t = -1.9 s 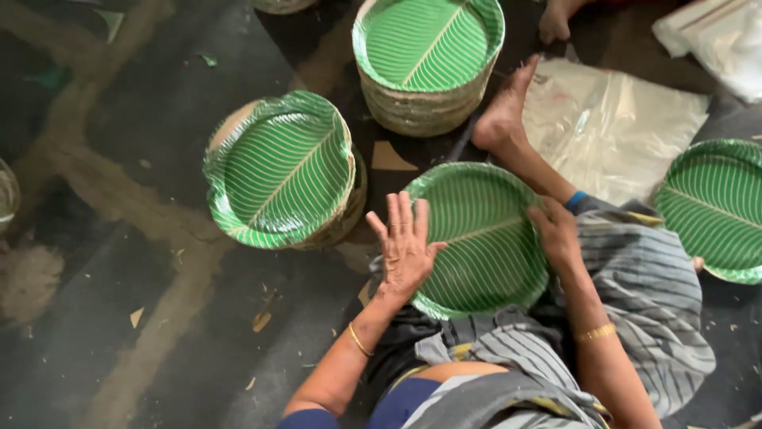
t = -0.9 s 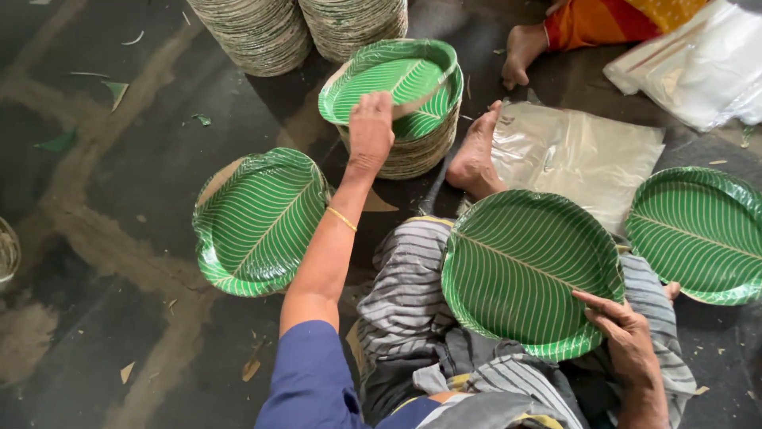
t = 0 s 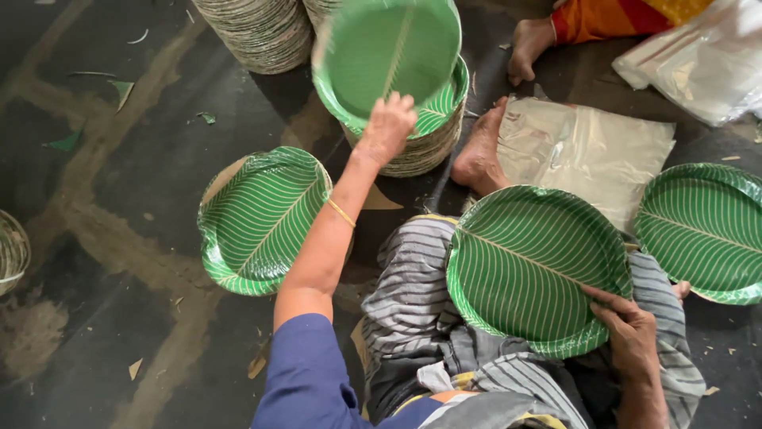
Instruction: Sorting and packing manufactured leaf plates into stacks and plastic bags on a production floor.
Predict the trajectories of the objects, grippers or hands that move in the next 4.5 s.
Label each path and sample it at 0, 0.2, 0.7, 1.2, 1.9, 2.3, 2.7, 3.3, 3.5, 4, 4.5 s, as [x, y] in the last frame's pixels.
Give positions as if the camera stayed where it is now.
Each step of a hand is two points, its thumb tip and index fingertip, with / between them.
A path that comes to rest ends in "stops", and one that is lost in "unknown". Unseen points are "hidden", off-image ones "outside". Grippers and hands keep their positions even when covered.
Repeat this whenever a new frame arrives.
stack of green leaf plates: [538, 271] [539, 270] [551, 317] [542, 277] [549, 277] [553, 278] [547, 278] [547, 273] [553, 258] [571, 260] [597, 275]
green leaf-pattern plate: [391, 55] [398, 81] [533, 200] [564, 281] [557, 275] [559, 275] [555, 274] [558, 270] [568, 255] hidden hidden
green leaf plates with brown edge: hidden hidden [401, 89] [400, 94] [342, 39] [417, 61] [406, 89] [424, 95] [444, 87] [666, 265] [608, 249]
left hand: [410, 127]/[409, 119] [407, 139]/[410, 137] [535, 279]/[591, 263] [406, 129]/[410, 128] [323, 66]/[310, 50] [410, 111]/[435, 80] [431, 138]/[424, 126] [439, 139]/[445, 118] [442, 165]/[449, 153] [575, 363]/[576, 353] [587, 315]/[590, 286]
right hand: [594, 308]/[588, 290] [594, 308]/[591, 288] [629, 297]/[603, 288] [638, 330]/[640, 311] [647, 324]/[639, 324] [656, 320]/[639, 325] [648, 318]/[632, 330] [641, 317]/[628, 332] [652, 303]/[640, 318] [690, 326]/[659, 305] [609, 272]/[601, 247]

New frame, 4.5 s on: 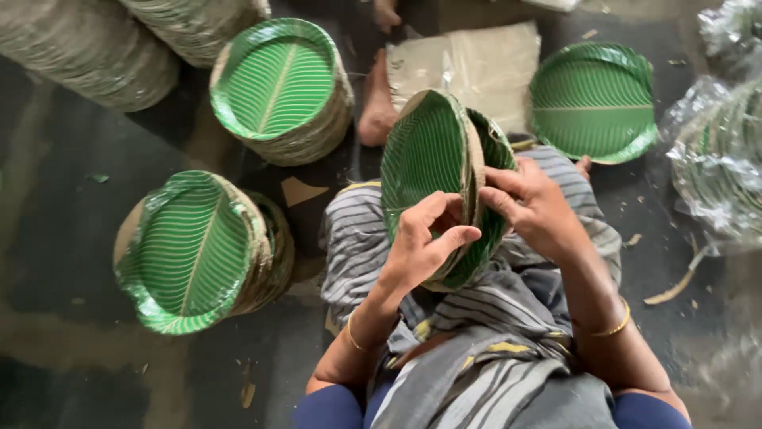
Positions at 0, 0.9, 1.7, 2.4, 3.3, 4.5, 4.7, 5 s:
stack of green leaf plates: [479, 197] [457, 207] [457, 206] [453, 204] [458, 208] [591, 233] [580, 222] [581, 223]
green leaf plates with brown edge: [431, 179] [390, 196] [390, 191] [360, 192] [406, 183] [584, 130] [634, 213] [615, 214]
left hand: [477, 237]/[472, 210] [419, 240]/[415, 227] [426, 241]/[433, 231] [362, 237]/[366, 229] [434, 236]/[430, 216] [460, 233]/[488, 193] [487, 210]/[517, 193] [488, 201]/[493, 173]
right hand: [485, 191]/[474, 171] [431, 258]/[449, 176] [431, 264]/[445, 183] [436, 257]/[451, 184] [443, 244]/[450, 196] [641, 234]/[648, 193] [738, 224]/[680, 203] [654, 240]/[661, 217]

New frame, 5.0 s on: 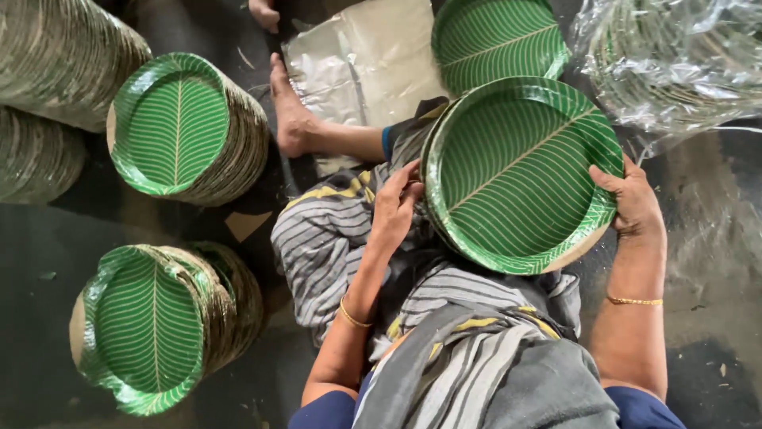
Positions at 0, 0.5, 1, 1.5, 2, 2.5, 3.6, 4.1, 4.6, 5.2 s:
stack of green leaf plates: [517, 179] [517, 177] [514, 174] [499, 179] [500, 187] [503, 192] [488, 184] [492, 186] [485, 181] [485, 181]
green leaf plates with brown edge: [525, 174] [533, 172] [531, 168] [506, 175] [500, 187] [503, 192] [488, 184] [492, 186] [485, 181] [485, 181]
clear plastic bag: hidden hidden hidden hidden hidden hidden [386, 61] [327, 35] [469, 146] [482, 145]
left hand: [422, 189]/[417, 160] [435, 203]/[425, 149] [441, 193]/[435, 184] [410, 194]/[408, 193] [401, 164]/[386, 142] [421, 157]/[422, 159] [387, 84]/[389, 81] [281, 45]/[288, 55] [484, 203]/[482, 186] [384, 153]/[379, 146]
right hand: [590, 171]/[592, 145] [596, 165]/[589, 157] [591, 166]/[580, 158] [552, 176]/[564, 146] [427, 234]/[437, 162] [432, 211]/[449, 147] [422, 209]/[437, 145] [425, 209]/[439, 146] [560, 169]/[511, 170] [554, 173]/[551, 178]

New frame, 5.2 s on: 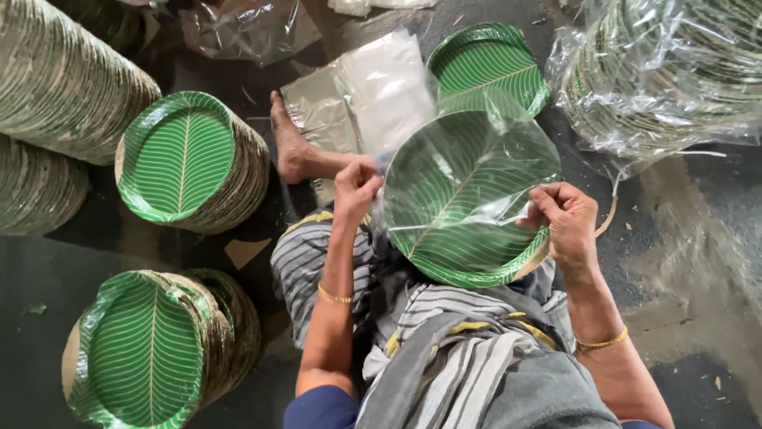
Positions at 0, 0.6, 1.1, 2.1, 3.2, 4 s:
clear plastic bag: [470, 167] [469, 179] [468, 188] [452, 200] [392, 93] [340, 92]
left hand: [380, 177]/[375, 171] [371, 206]/[365, 202] [437, 197]/[438, 199] [375, 219]/[420, 210] [386, 159]/[386, 144] [394, 145]/[396, 137]
right hand: [537, 190]/[535, 196] [501, 200]/[498, 198] [493, 209]/[488, 224] [503, 158]/[501, 158] [399, 62]/[392, 47] [262, 89]/[253, 106]

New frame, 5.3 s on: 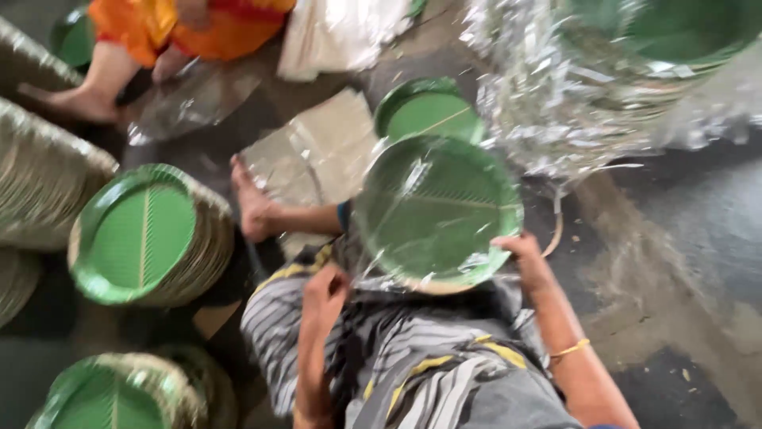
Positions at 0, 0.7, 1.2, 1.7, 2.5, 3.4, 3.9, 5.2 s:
stack of green leaf plates: [438, 214] [629, 5] [629, 5] [629, 5] hidden hidden hidden hidden
green leaf plates with brown edge: [438, 212] outside outside outside hidden hidden hidden hidden
clear plastic bag: [433, 219] [626, 11] [626, 11] [626, 11] hidden hidden hidden hidden
green leaf-pattern plate: [135, 234] [135, 234] [135, 234] [135, 234] [129, 269] [279, 297] [285, 280] [329, 298]
crumpled green leaf plate: [95, 403] [95, 403] [95, 403] [95, 403] [95, 403] [95, 403] [95, 403] outside
left hand: [343, 286]/[343, 284] [376, 316]/[374, 311] unknown
right hand: [498, 239]/[494, 226] [609, 113]/[597, 102] [548, 153]/[507, 172] [591, 125]/[543, 129] [378, 260]/[349, 269] [361, 255]/[326, 219] [328, 291]/[321, 229] [395, 288]/[377, 262]

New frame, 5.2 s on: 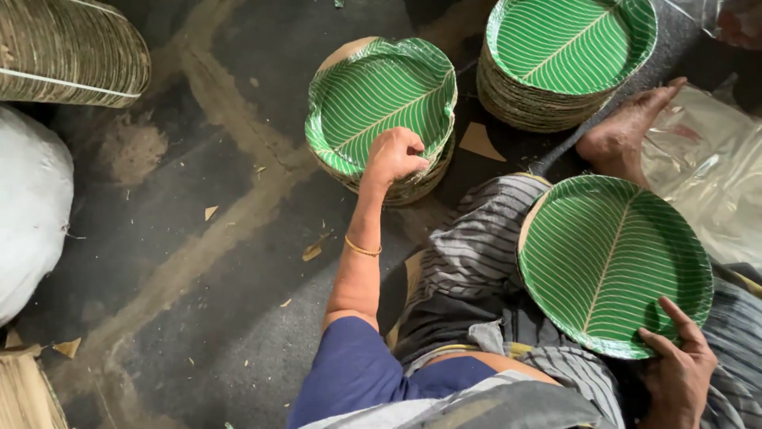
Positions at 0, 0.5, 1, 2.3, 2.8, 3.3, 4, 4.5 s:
crumpled green leaf plate: [381, 107] [377, 107] [369, 97] [591, 233] outside outside [703, 321] [696, 310]
left hand: [426, 165]/[421, 150] [420, 151]/[420, 149] [381, 124]/[386, 120] [571, 311]/[583, 267] outside outside [639, 231]/[633, 222] [540, 99]/[542, 97]
right hand: [641, 333]/[665, 302] [638, 331]/[660, 295] [650, 317]/[675, 284] [644, 282]/[699, 262] outside outside [698, 387]/[744, 375] [718, 375]/[745, 361]

